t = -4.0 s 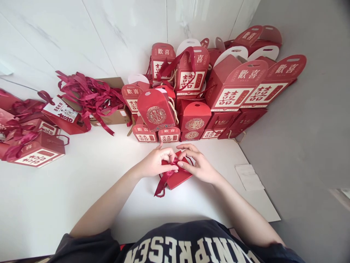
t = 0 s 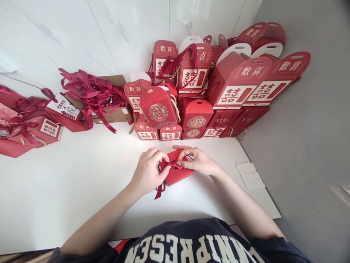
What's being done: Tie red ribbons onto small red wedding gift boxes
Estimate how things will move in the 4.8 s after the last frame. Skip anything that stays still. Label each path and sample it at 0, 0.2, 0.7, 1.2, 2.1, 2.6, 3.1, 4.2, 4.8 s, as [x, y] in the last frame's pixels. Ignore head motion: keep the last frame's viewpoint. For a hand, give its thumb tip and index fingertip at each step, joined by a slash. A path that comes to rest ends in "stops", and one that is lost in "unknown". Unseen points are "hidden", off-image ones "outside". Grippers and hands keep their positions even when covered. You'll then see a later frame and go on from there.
left hand: [167, 165]/[167, 163] [167, 165]/[170, 162] [171, 165]/[172, 168] [168, 165]/[165, 168] [170, 164]/[169, 169] [160, 165]/[161, 169] [172, 169]/[171, 160] [173, 161]/[169, 166] [171, 162]/[168, 165]
right hand: [178, 164]/[179, 165] [178, 164]/[180, 165] [177, 164]/[176, 165] [179, 164]/[178, 165] [179, 164]/[179, 165] [189, 160]/[191, 164] [186, 161]/[184, 160] [182, 164]/[186, 164] [183, 163]/[182, 161]

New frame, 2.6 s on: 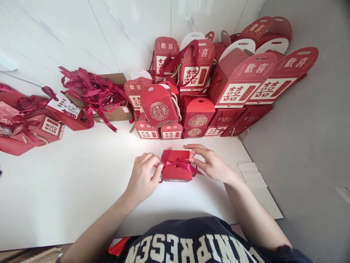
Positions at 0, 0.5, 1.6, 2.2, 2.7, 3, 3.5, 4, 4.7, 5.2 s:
left hand: [161, 164]/[161, 169] [173, 168]/[172, 159] [174, 160]/[170, 165] [172, 161]/[169, 164] [169, 163]/[171, 163] [171, 165]/[173, 165] [170, 163]/[171, 162] [173, 168]/[171, 169] [174, 174]/[163, 170] [171, 170]/[164, 166]
right hand: [190, 159]/[191, 163] [187, 161]/[185, 159] [183, 163]/[186, 163] [184, 163]/[183, 160] [184, 160]/[181, 161] [183, 159]/[181, 161] [184, 161]/[182, 164] [184, 160]/[181, 163] [184, 163]/[182, 166] [187, 158]/[188, 158]

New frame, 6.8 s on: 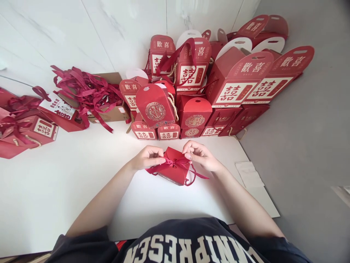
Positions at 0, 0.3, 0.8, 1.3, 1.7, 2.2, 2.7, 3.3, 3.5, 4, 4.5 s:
small red gift box with red cord handles: [174, 167] [173, 167] [174, 166] [174, 165] [176, 164] [175, 164] [174, 158] [172, 165] stops
red satin ribbon: [175, 162] [182, 164] [176, 161] [176, 161] [176, 159] [175, 160] [182, 157] [174, 162] [173, 162] stops
left hand: [166, 160]/[160, 163] [176, 162]/[162, 165] [174, 167]/[161, 166] [169, 170]/[157, 165] [164, 160]/[157, 167] [168, 157]/[155, 163] [171, 158]/[157, 161] [174, 164]/[171, 160] [174, 168]/[170, 162] [173, 169]/[167, 165] [166, 161]/[157, 166]
right hand: [185, 155]/[184, 154] [182, 155]/[181, 154] [180, 150]/[179, 146] [182, 152]/[180, 147] [194, 147]/[198, 158] [195, 161]/[200, 169] [157, 174]/[155, 174] [184, 174]/[181, 168] [184, 161]/[180, 156] [185, 165]/[181, 152] [189, 167]/[184, 157]

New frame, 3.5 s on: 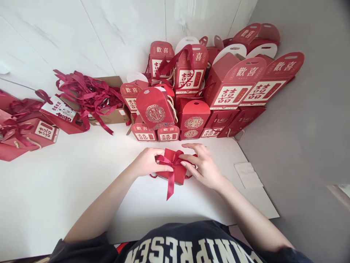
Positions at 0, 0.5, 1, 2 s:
left hand: [174, 169]/[170, 163] [172, 169]/[167, 166] [166, 162]/[157, 167] [168, 160]/[151, 163]
right hand: [183, 162]/[179, 156] [184, 166]/[181, 152] [189, 168]/[184, 158] [191, 181]/[191, 184]

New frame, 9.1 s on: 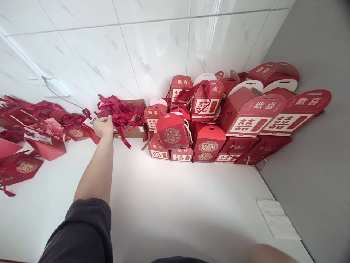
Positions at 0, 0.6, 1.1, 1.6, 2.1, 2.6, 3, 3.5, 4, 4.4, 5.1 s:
red satin ribbon: [111, 118] [82, 75] [187, 176] [191, 163] [175, 188] [178, 169] [196, 160] [206, 152] [214, 157] [215, 188] [215, 188]
small red gift box with gold emblem and tan handles: [172, 131] [172, 131] [172, 131] [172, 131] [172, 131] [172, 131] [172, 131] [169, 132] [183, 193] [177, 186] [171, 200]
left hand: [111, 116]/[110, 119] [39, 50]/[55, 52] [191, 176]/[186, 185] [185, 179]/[186, 178] [140, 248]/[139, 244] [171, 165]/[163, 178] [167, 135]/[164, 130] [157, 128]/[153, 129] [166, 172]/[166, 179] [178, 178]/[174, 169] [174, 168]/[169, 180]

